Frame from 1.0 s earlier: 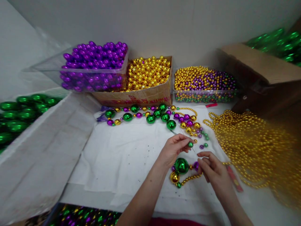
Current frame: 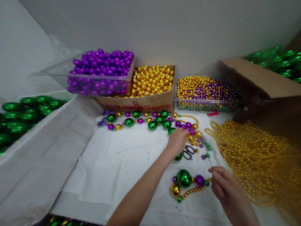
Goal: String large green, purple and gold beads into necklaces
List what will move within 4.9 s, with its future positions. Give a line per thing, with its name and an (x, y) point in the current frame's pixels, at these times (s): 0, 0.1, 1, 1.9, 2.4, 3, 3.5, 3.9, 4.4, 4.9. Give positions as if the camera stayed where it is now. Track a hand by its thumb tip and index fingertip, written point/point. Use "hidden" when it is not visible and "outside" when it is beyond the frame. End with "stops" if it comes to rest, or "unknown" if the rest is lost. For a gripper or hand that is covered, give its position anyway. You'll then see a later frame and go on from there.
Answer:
long beading needle: (207, 156) (208, 155) (192, 163) (194, 166) (194, 166) (182, 155) (180, 157) (181, 157) (181, 161) (176, 159)
large gold bead: (190, 137) (192, 135) (174, 139) (179, 146) (178, 146) (173, 149) (174, 151) (173, 150) (171, 152) (170, 151)
left hand: (187, 138)/(191, 138) (190, 139)/(195, 139) (171, 138)/(173, 136) (177, 146)/(179, 139) (176, 146)/(178, 141) (170, 145)/(175, 147) (171, 146)/(176, 149) (170, 146)/(175, 149) (168, 146)/(170, 150) (167, 146)/(166, 151)
right hand: (214, 172)/(209, 171) (213, 174)/(210, 173) (209, 186)/(208, 186) (205, 183)/(203, 183) (204, 184)/(204, 183) (196, 169)/(190, 162) (193, 166)/(186, 160) (194, 172)/(185, 163) (194, 176)/(187, 168) (186, 172)/(179, 164)

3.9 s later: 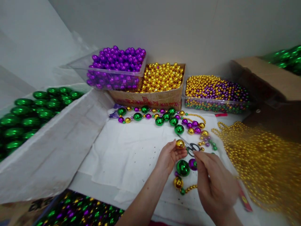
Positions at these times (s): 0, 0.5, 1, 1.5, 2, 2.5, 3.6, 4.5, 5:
long beading needle: (189, 149) (189, 151) (184, 151) (183, 150) (183, 151) (181, 150) (195, 161) (238, 139) (201, 160)
large gold bead: (180, 144) (178, 146) (176, 145) (175, 145) (175, 145) (173, 145) (190, 155) (217, 190) (217, 190)
small purple bead: (209, 155) (209, 155) (209, 155) (209, 155) (209, 155) (209, 155) (209, 155) (211, 152) (189, 143)
left hand: (177, 140)/(181, 143) (174, 140)/(177, 144) (174, 140)/(172, 145) (173, 141)/(175, 142) (172, 140)/(174, 144) (171, 140)/(172, 145) (185, 144)/(189, 147) (213, 155)/(215, 157) (188, 144)/(190, 142)
right hand: (200, 163)/(192, 154) (201, 166)/(195, 157) (193, 164)/(186, 155) (193, 163)/(186, 156) (195, 166)/(190, 157) (192, 164)/(187, 155) (199, 169)/(194, 164) (241, 166)/(233, 160) (219, 187)/(211, 178)

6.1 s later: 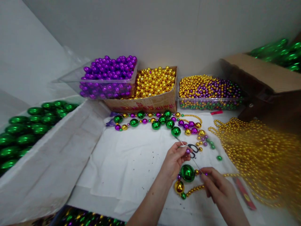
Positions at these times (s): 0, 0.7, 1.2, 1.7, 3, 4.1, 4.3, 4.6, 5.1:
long beading needle: (194, 161) (197, 153) (219, 130) (242, 106) (204, 144) (178, 171) (175, 169) (176, 168) (174, 166)
partly strung bead necklace: (187, 174) (187, 170) (188, 170) (159, 187) (163, 185) stops
large gold bead: (210, 185) (202, 177) (173, 182) stops
small purple bead: (188, 151) (187, 167) (185, 186) (185, 186) (185, 186) (185, 186) (185, 186) (185, 186) hidden
large green bead: (176, 153) (176, 153) (176, 153) (176, 153) (161, 145) (157, 148) (157, 149) (159, 150) (162, 149)
left hand: (187, 149)/(187, 146) (191, 152)/(192, 145) (194, 183)/(188, 174) (165, 181)/(164, 183) (158, 145)/(163, 139) (153, 145)/(156, 143) (153, 147)/(157, 146) (156, 148)/(157, 148) (159, 148)/(160, 147)
right hand: (203, 174)/(198, 173) (205, 162)/(200, 164) unknown

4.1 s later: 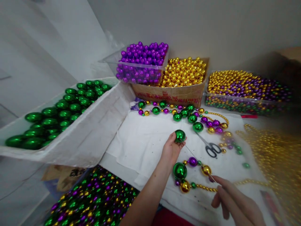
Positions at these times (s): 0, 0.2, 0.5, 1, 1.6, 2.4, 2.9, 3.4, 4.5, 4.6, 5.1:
long beading needle: (200, 163) (197, 160) (197, 159) (197, 157) (195, 154) (203, 128) (279, 96) outside (269, 113) (255, 115) (252, 117)
partly strung bead necklace: (180, 171) (180, 171) (180, 171) (180, 171) (180, 171) (183, 170) (186, 170) (185, 176) (193, 182) (192, 182) (209, 168)
large green bead: (180, 136) (179, 137) (182, 138) (185, 138) (186, 139) (198, 161) (219, 153) (206, 146) (196, 150) stops
left hand: (175, 133)/(178, 132) (176, 134)/(178, 135) (179, 136)/(179, 137) (182, 137)/(182, 136) (186, 139)/(183, 133) (207, 127)/(213, 129) (218, 165)/(222, 147) (214, 152)/(215, 146) (208, 140)/(206, 141) (210, 146)/(207, 145) (206, 149)/(204, 151)
right hand: (219, 190)/(209, 178) (219, 188)/(209, 178) (215, 185)/(206, 176) (207, 175)/(201, 167) (206, 173)/(200, 165) (204, 141)/(200, 143) (238, 126)/(229, 128) (258, 128)/(254, 129) (237, 135)/(231, 137) (233, 136)/(227, 138) (243, 141)/(248, 151)

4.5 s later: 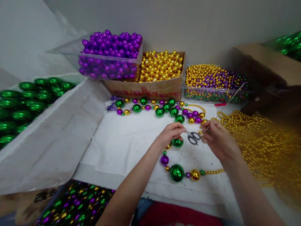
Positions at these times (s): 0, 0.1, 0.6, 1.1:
long beading needle: (230, 100) (221, 103) (218, 105) hidden
partly strung bead necklace: (177, 173) (177, 172) (191, 156) (192, 159)
left hand: (187, 131)/(185, 133) (189, 136)/(187, 136) (187, 139)/(185, 142) (184, 142)/(183, 141)
right hand: (209, 122)/(205, 125) (206, 124)/(202, 126) (213, 127)/(218, 135) (211, 145)/(208, 149)

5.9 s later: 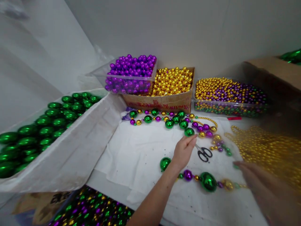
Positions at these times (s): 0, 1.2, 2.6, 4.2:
partly strung bead necklace: (207, 182) (207, 182) (207, 182) (193, 177)
small gold bead: (195, 136) (187, 142) (217, 161) hidden
left hand: (196, 140)/(198, 136) (185, 143)/(187, 140) (205, 145)/(207, 147) (249, 196)/(247, 171)
right hand: (241, 171)/(232, 167) (219, 193)/(211, 182) (212, 161)/(211, 149) unknown

